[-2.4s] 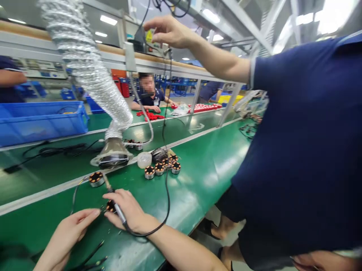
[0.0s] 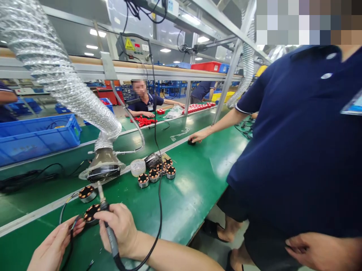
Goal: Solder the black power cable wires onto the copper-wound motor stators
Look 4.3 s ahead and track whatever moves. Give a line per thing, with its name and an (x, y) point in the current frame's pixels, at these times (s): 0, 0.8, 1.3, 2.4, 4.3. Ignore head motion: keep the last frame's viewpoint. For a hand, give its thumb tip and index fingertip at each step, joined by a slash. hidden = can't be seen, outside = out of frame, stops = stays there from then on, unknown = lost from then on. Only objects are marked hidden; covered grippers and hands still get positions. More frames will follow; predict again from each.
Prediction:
soldering iron: (109, 230) (118, 220) (117, 217) (117, 208) (123, 213)
copper-wound motor stator: (92, 214) (95, 205) (68, 205) (18, 192) outside
copper-wound motor stator: (87, 194) (87, 194) (75, 194) hidden outside
black power cable: hidden (68, 255) outside outside outside
right hand: (106, 221)/(99, 213) (114, 213)/(106, 206) (115, 208)/(107, 203) (111, 208)/(106, 203) (118, 206)/(108, 199)

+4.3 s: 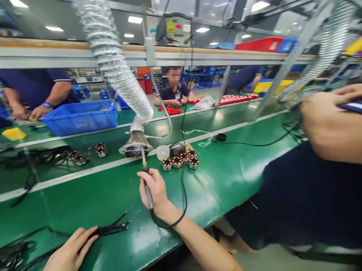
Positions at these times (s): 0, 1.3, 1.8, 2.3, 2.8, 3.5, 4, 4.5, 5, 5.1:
soldering iron: (148, 187) (163, 182) (150, 193) (156, 189) (139, 192) (141, 191) (140, 191) (140, 191) (140, 189) (141, 187)
copper-wound motor stator: (167, 164) (161, 176) (148, 189) (150, 188) (135, 191) (135, 193) (134, 191) (134, 190) (134, 190) (135, 187)
black power cable: hidden outside outside outside outside (6, 231) outside outside outside outside
right hand: (144, 180)/(137, 173) (157, 180)/(154, 171) (144, 194)/(140, 185) (151, 193)/(146, 181) (129, 201)/(128, 182) (129, 204)/(132, 183) (131, 198)/(130, 183) (131, 196)/(130, 183) (131, 193)/(131, 181) (132, 191)/(132, 180)

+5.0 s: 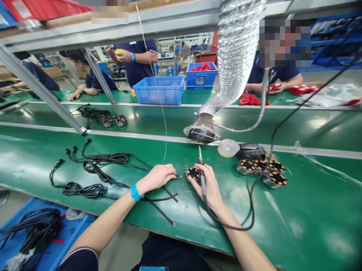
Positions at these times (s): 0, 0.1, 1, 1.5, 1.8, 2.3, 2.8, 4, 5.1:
soldering iron: (203, 178) (204, 176) (193, 168) (191, 170) (182, 168) (194, 171) (198, 173) (219, 178) (220, 178)
copper-wound motor stator: (193, 175) (195, 172) (187, 168) (186, 169) (176, 167) (186, 171) (188, 173) stops
black power cable: (113, 159) (112, 161) (108, 162) (108, 163) (113, 164) (124, 168) (118, 163) (124, 164) (119, 161)
left hand: (177, 177)/(176, 178) (182, 176)/(181, 176) (182, 166)/(182, 166) (178, 163)/(178, 164) (179, 170)/(181, 169) (184, 170)/(180, 173) (184, 168)/(180, 170) (182, 164)/(178, 168) (181, 165)/(178, 167)
right hand: (193, 176)/(196, 166) (193, 175)/(196, 165) (185, 163)/(186, 154) (181, 164)/(185, 157) (176, 165)/(175, 155) (187, 169)/(188, 158) (192, 168)/(189, 158) (206, 167)/(199, 167) (208, 167)/(201, 166)

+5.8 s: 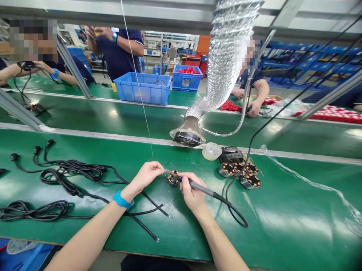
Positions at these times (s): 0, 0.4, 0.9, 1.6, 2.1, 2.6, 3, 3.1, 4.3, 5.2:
soldering iron: (195, 185) (198, 183) (198, 183) (200, 184) (198, 183) (191, 183) (179, 177) (176, 179) (200, 191) (201, 187)
right hand: (183, 177)/(177, 176) (188, 174)/(181, 174) (187, 175)/(181, 175) (190, 174)/(183, 174) (188, 174)/(181, 172) (182, 173)/(177, 167) (172, 173)/(170, 161) (170, 174)/(168, 161) (188, 182)/(181, 183) (189, 179)/(182, 180)

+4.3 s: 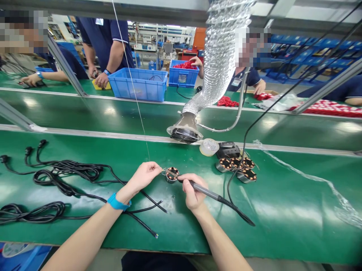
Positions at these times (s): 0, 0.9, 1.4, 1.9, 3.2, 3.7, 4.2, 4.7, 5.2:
soldering iron: (198, 187) (199, 182) (199, 183) (199, 183) (175, 180) (175, 182) (202, 192) (197, 192) (198, 191)
right hand: (186, 178)/(179, 180) (187, 175)/(180, 177) (188, 175)/(180, 177) (187, 175)/(180, 176) (169, 174)/(164, 166) (169, 177)/(166, 168) (189, 180)/(182, 183) (185, 183)/(178, 188) (184, 181)/(177, 187)

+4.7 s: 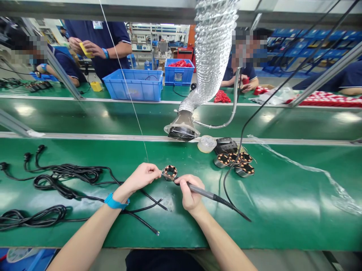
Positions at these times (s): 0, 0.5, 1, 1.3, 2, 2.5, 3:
soldering iron: (195, 188) (195, 187) (199, 185) (199, 185) (179, 178) (177, 174) (177, 175)
right hand: (182, 180)/(176, 185) (182, 178)/(175, 184) (187, 176)/(180, 180) (187, 176)/(179, 179) (172, 173)/(171, 161) (168, 175)/(168, 162) (168, 176)/(168, 161)

